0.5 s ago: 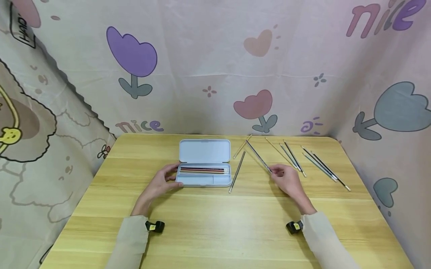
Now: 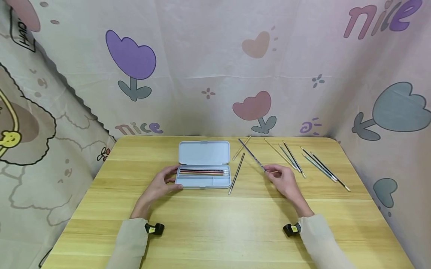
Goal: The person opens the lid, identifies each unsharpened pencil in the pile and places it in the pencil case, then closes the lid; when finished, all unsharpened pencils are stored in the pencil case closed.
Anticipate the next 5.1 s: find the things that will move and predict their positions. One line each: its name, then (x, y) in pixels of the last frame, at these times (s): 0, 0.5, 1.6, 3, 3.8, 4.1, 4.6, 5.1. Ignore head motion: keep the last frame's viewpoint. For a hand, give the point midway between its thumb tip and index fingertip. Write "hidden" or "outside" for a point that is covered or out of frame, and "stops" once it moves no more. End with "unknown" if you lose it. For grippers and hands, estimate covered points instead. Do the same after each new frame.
dark unsharpened pencil: (253, 156) (238, 162) (204, 169) stops
black striped unsharpened pencil: (236, 174) (236, 174) (236, 174) (237, 173) (247, 171) (250, 173) (251, 171) (243, 164)
right hand: (262, 172) (252, 172) (219, 171) (225, 175) (251, 186) (260, 186) (263, 181) (255, 173)

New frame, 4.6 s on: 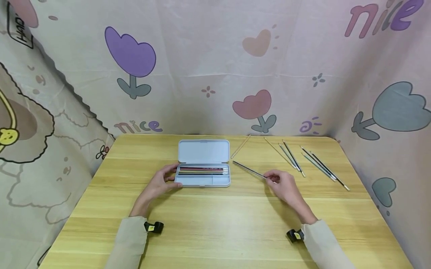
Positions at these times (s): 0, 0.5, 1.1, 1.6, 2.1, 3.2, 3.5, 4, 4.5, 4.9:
light blue pencil case: (203, 164) (203, 164) (203, 164) (203, 164) (203, 164) (203, 164) (203, 164) (203, 168) (202, 174) (202, 173)
black striped unsharpened pencil: (251, 170) (243, 163) (221, 162) (207, 163) (202, 169) (203, 170) (203, 170) (203, 170) hidden hidden
right hand: (263, 180) (255, 172) (235, 168) (221, 168) (213, 170) (228, 148) (227, 146) (226, 149) (224, 163) (224, 171)

